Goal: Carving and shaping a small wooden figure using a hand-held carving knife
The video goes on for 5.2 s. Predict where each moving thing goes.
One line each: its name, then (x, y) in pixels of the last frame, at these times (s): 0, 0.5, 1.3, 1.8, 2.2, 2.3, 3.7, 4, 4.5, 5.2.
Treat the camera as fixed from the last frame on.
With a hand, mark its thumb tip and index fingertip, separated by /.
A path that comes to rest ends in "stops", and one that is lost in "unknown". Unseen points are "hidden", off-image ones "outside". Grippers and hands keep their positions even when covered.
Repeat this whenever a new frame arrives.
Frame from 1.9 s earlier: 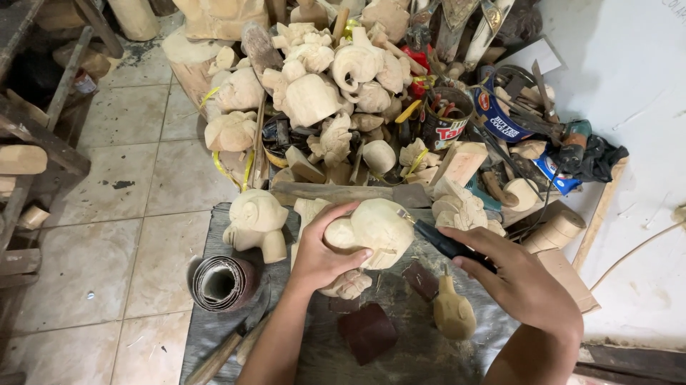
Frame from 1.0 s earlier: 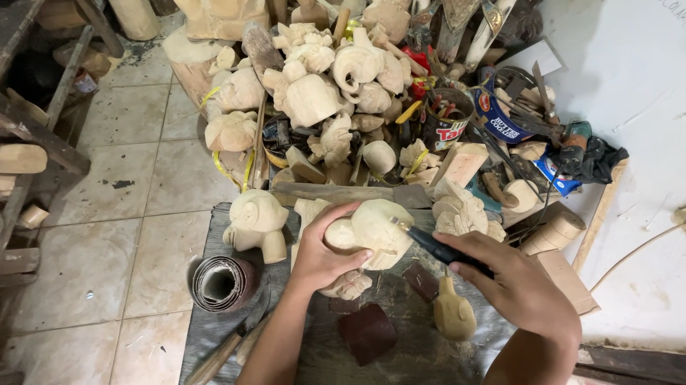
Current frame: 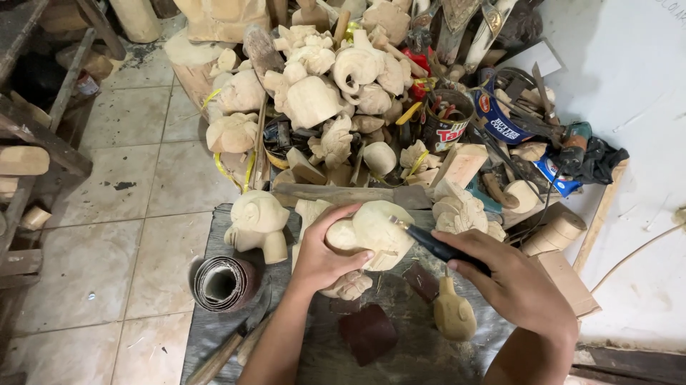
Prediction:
left hand: (373, 254)/(361, 207) (372, 255)/(361, 207) (373, 256)/(362, 208) (373, 256)/(360, 207) (373, 257)/(362, 207) (374, 257)/(362, 208) (374, 254)/(363, 208) (373, 254)/(360, 206) (371, 258)/(364, 209) (355, 246)/(316, 184)

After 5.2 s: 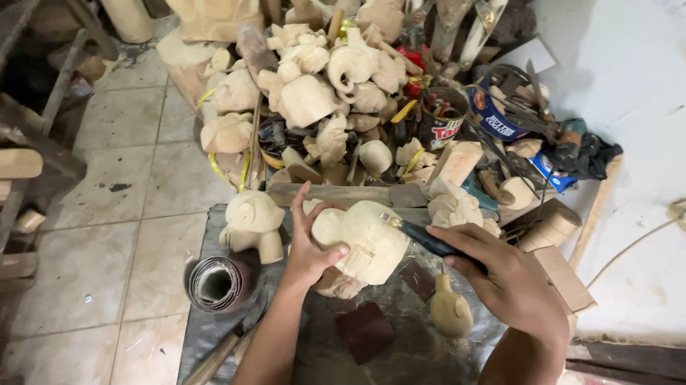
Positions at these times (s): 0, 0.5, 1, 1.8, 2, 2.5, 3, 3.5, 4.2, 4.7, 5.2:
pale carved wooden figure: (364, 240) (347, 238) (337, 241) (338, 240) stops
black-handled carving tool: (434, 244) (421, 249) (408, 250) (405, 255) (409, 253) (411, 251) (406, 257) stops
left hand: (349, 246)/(308, 184) (317, 239)/(302, 194) (307, 221)/(311, 192) (310, 219)/(324, 195) (312, 217)/(328, 193) (316, 217)/(331, 194) stops
right hand: (450, 261)/(428, 226) (431, 267)/(410, 231) (421, 267)/(399, 233) (420, 273)/(396, 240) (426, 272)/(403, 237) (428, 269)/(403, 235) (426, 276)/(396, 245) stops

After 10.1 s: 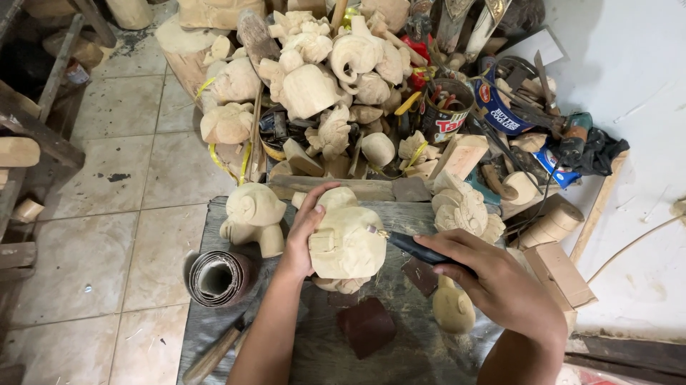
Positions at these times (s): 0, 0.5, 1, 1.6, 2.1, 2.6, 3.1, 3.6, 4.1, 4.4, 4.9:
black-handled carving tool: (423, 250) (424, 249) (425, 248) (422, 252) (421, 255) (417, 265) (417, 265) (418, 269) (417, 269) (418, 262) (417, 261)
right hand: (440, 273)/(416, 237) (441, 272)/(417, 235) (443, 270)/(418, 233) (440, 273)/(414, 239) (438, 276)/(411, 243) (436, 282)/(406, 250) (437, 283)/(407, 250) (439, 286)/(406, 254) (438, 285)/(405, 252) (438, 280)/(408, 249) (435, 280)/(406, 246)

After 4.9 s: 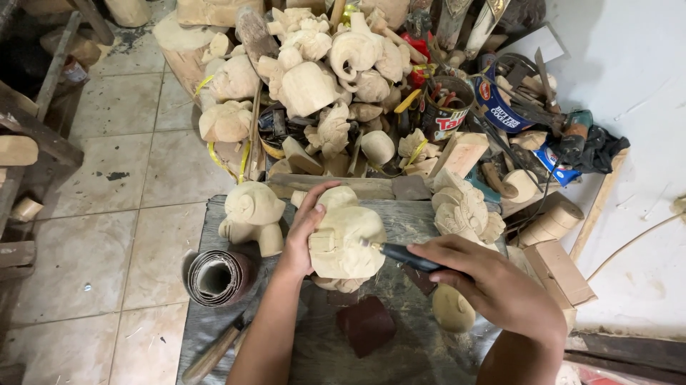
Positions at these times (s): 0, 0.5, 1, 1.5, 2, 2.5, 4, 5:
black-handled carving tool: (417, 260) (421, 251) (421, 249) (421, 245) (421, 251) (421, 256) (413, 261) (420, 252)
right hand: (435, 279)/(406, 245) (438, 274)/(413, 236) (436, 271)/(413, 233) (438, 267)/(415, 229) (437, 272)/(412, 238) (437, 274)/(409, 241) (432, 279)/(402, 246) (436, 271)/(411, 235)

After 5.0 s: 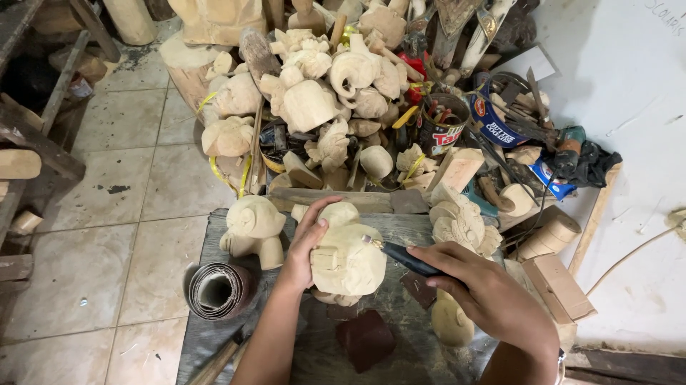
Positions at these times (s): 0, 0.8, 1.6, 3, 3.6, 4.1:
left hand: (325, 223)/(340, 202) (321, 220)/(338, 199) (320, 219)/(336, 198) (316, 214)/(331, 190) stops
right hand: (433, 283)/(408, 248) (432, 286)/(403, 256) (434, 284)/(413, 244) (425, 283)/(405, 244) (417, 285)/(396, 248) (416, 285)/(396, 249)

